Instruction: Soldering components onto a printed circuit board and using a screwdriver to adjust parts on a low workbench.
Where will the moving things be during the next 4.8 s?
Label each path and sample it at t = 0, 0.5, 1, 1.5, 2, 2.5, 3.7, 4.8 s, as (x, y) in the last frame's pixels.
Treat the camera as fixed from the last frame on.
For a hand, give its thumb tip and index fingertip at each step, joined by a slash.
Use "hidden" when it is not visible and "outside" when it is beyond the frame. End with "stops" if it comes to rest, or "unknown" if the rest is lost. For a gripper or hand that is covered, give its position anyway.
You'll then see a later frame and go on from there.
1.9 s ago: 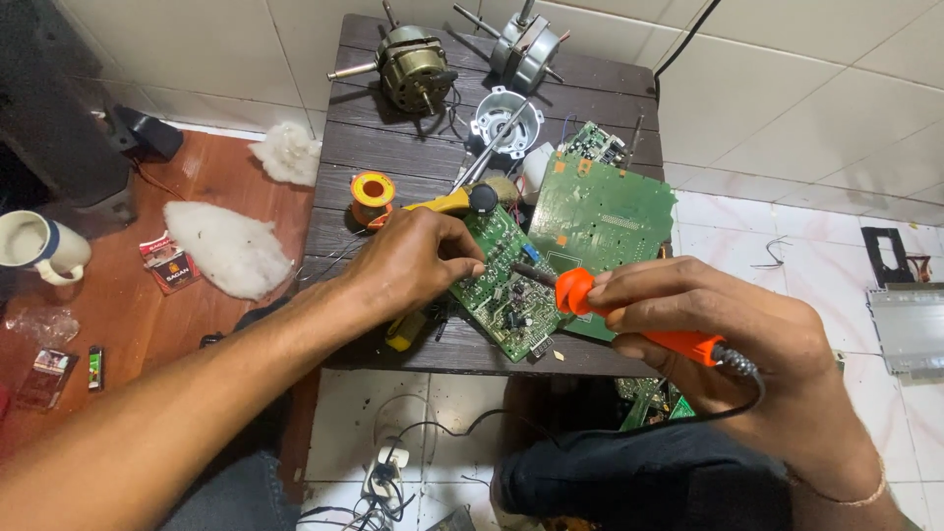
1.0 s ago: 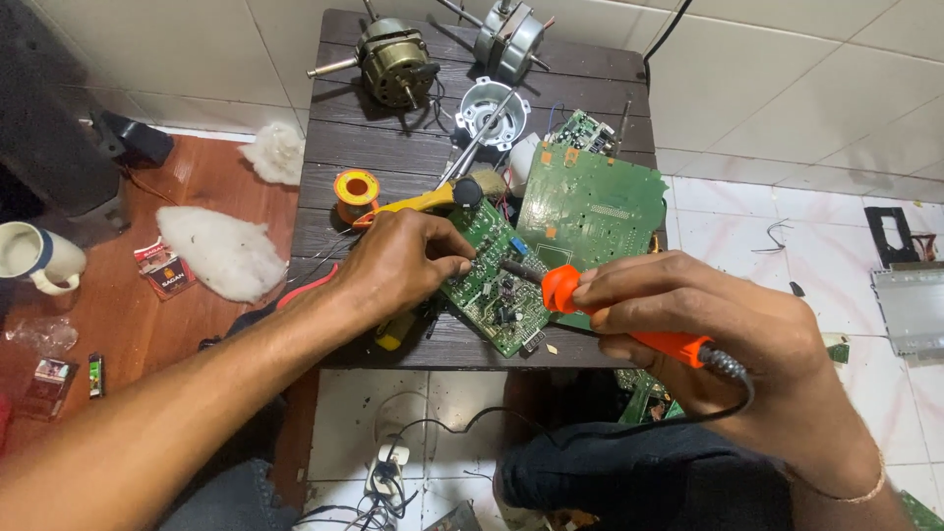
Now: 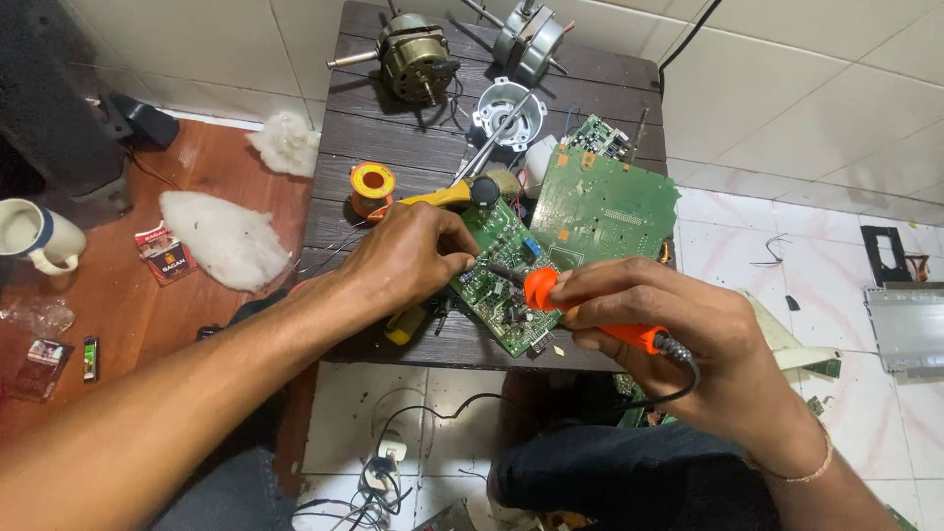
orange soldering iron: (578, 304) (568, 302) (563, 301) (561, 301) (550, 320) (555, 321) (571, 321) (577, 317)
right hand: (576, 356)/(571, 334) (566, 346)/(561, 331) (558, 348)/(551, 333) (560, 348)/(552, 333) (572, 365)/(543, 356) (564, 361)/(553, 357) (574, 365)/(562, 354) (579, 365)/(567, 354)

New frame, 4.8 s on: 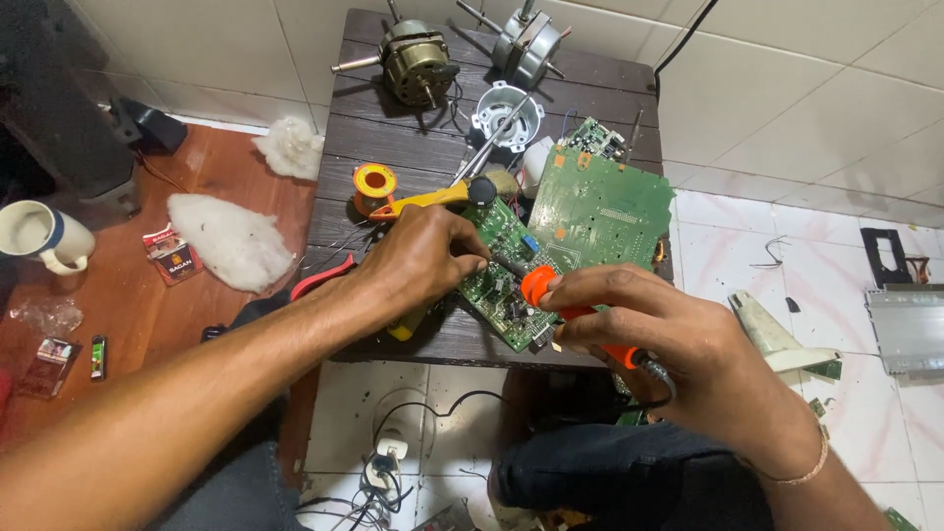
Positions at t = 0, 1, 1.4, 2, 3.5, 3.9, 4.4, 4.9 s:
orange soldering iron: (575, 311) (584, 310) (598, 295) (606, 300) (610, 302) stops
yellow and orange solder spool: (375, 187) (375, 187) (375, 187) (375, 187) (375, 187) (375, 187) (388, 175) (359, 116)
left hand: (473, 268)/(479, 252) (459, 220)/(446, 232) (369, 163)/(385, 137) (345, 123)/(354, 120) (407, 154)/(434, 135) (400, 142)/(420, 123) (399, 142)/(390, 165) (383, 122)/(373, 90)
right hand: (578, 359)/(566, 347) (580, 358)/(574, 346) (603, 354)/(590, 338) (613, 354)/(596, 338) (618, 359)/(597, 339) (612, 360)/(599, 338) (619, 361)/(599, 342) (622, 369)/(599, 343)

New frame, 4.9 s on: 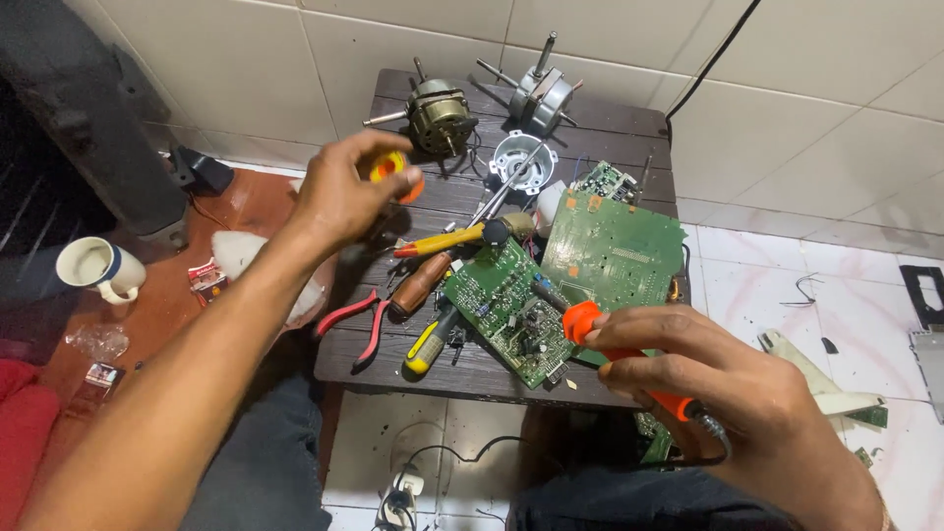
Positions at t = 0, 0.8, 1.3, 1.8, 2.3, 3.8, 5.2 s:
yellow and orange solder spool: (394, 174) (411, 191) stops
yellow utility knife with black knob: (451, 239) (450, 237) (452, 236) (450, 245) (448, 236) (477, 240) (477, 240)
left hand: (414, 179)/(407, 151) (387, 249)/(394, 232) (395, 234)/(391, 233) (397, 258)/(406, 249) (397, 228)/(399, 228) (455, 226)/(462, 226) (476, 289)/(472, 277)

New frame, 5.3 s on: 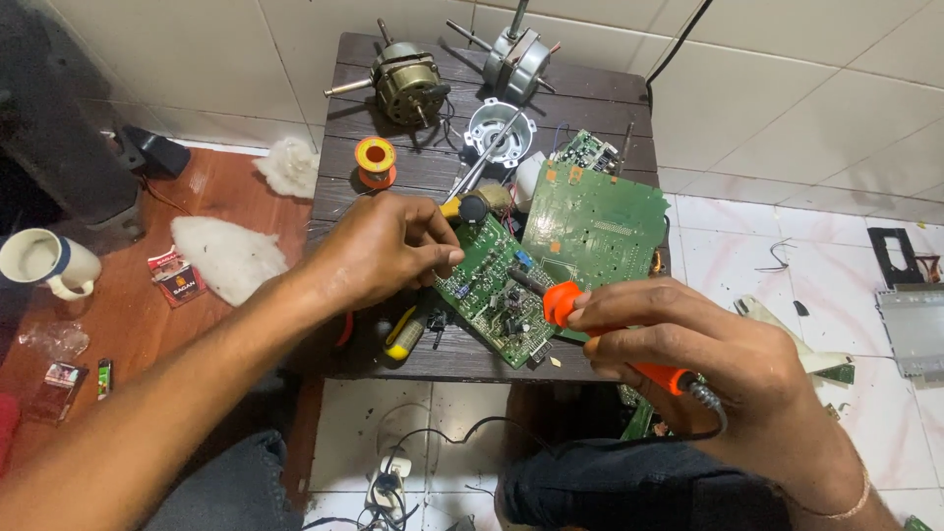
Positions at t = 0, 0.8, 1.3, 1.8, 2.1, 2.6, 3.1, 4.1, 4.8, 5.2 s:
orange soldering iron: (605, 330) (592, 329) (593, 312) (624, 316) (622, 320) (588, 334) (571, 331) (580, 323) (593, 313) (596, 308)
left hand: (454, 261)/(445, 261) (434, 255)/(446, 248) (434, 245)/(429, 254) (436, 257)/(447, 246) (452, 269)/(461, 264) (462, 266)/(462, 266) (461, 265)/(462, 263) (465, 268)/(466, 265) (467, 260)/(463, 263) (470, 262)/(463, 262)
right hand: (605, 390)/(593, 365) (589, 382)/(580, 362) (583, 360)/(587, 343) (610, 360)/(619, 330) (610, 371)/(619, 342) (583, 385)/(576, 360) (572, 380)/(565, 359) (576, 368)/(572, 349) (586, 360)/(591, 341) (592, 350)/(596, 328)

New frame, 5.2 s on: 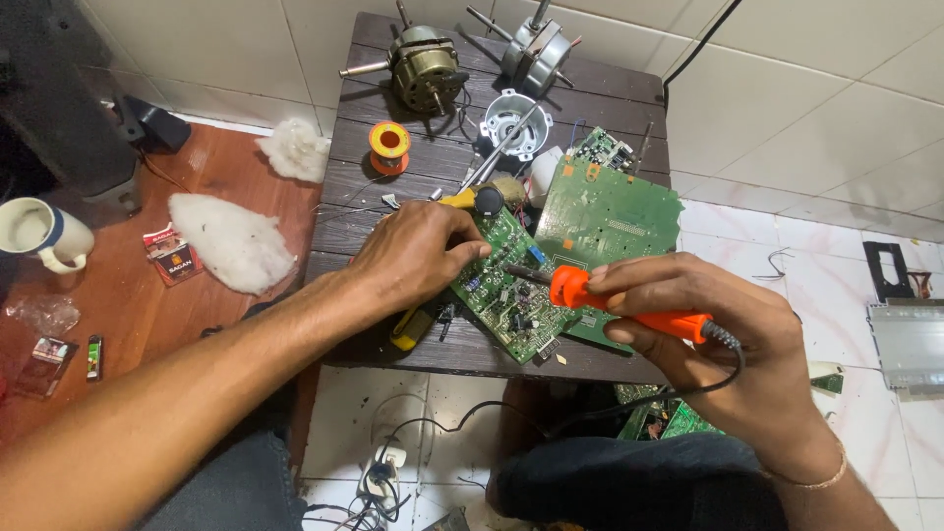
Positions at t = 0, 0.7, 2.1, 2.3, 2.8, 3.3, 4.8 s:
orange soldering iron: (617, 302) (623, 300) (573, 320) (578, 312) (647, 299) (682, 306) (672, 324)
left hand: (481, 250)/(472, 250) (481, 252)/(479, 251) (480, 255)/(479, 253) (479, 253)/(480, 255) (471, 247)/(475, 249) (488, 250)/(480, 253) (621, 276)/(611, 286)
right hand: (609, 344)/(616, 322) (612, 339)/(622, 313) (608, 372)/(566, 352) (591, 356)/(570, 345) (634, 344)/(646, 319) (659, 340)/(675, 308) (629, 308)/(648, 276)

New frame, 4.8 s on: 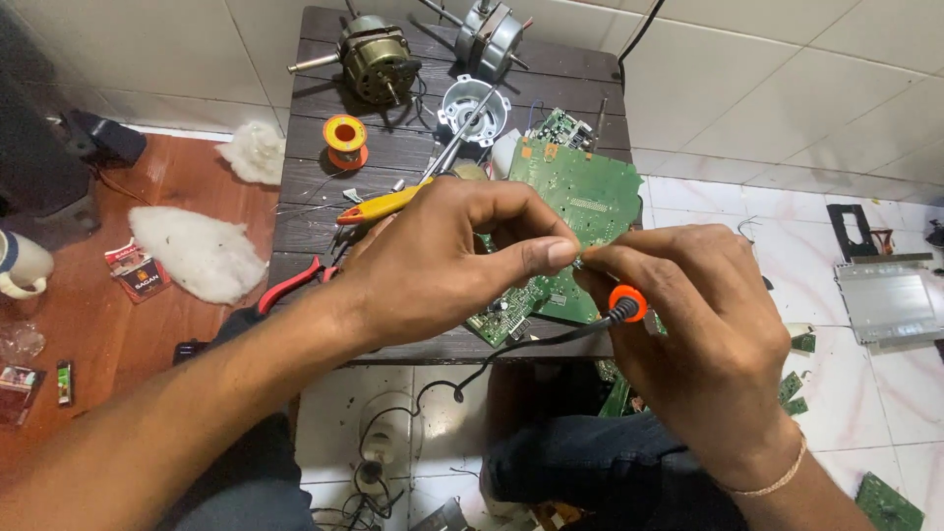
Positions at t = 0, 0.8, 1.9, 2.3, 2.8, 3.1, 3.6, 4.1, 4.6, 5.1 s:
orange soldering iron: (622, 301) (670, 290) (660, 279) (635, 264) (656, 195) (663, 178) (575, 217) (495, 248) (482, 253) (472, 253)
left hand: (566, 256)/(560, 267) (600, 245)/(595, 250) (591, 219)/(590, 226) (563, 210)/(562, 212) (449, 158)/(455, 169) (395, 186)/(398, 182) (391, 239)/(394, 236) (382, 238)/(385, 237) (387, 236)/(390, 237) (389, 234)/(392, 236)
right hand: (582, 288)/(594, 254) (616, 274)/(631, 255) (636, 285)/(624, 222) (603, 261)/(597, 211) (580, 186)/(620, 141) (623, 181)/(669, 133) (571, 239)/(592, 206) (488, 287)/(496, 254) (472, 290)/(476, 259) (462, 291)/(467, 262)

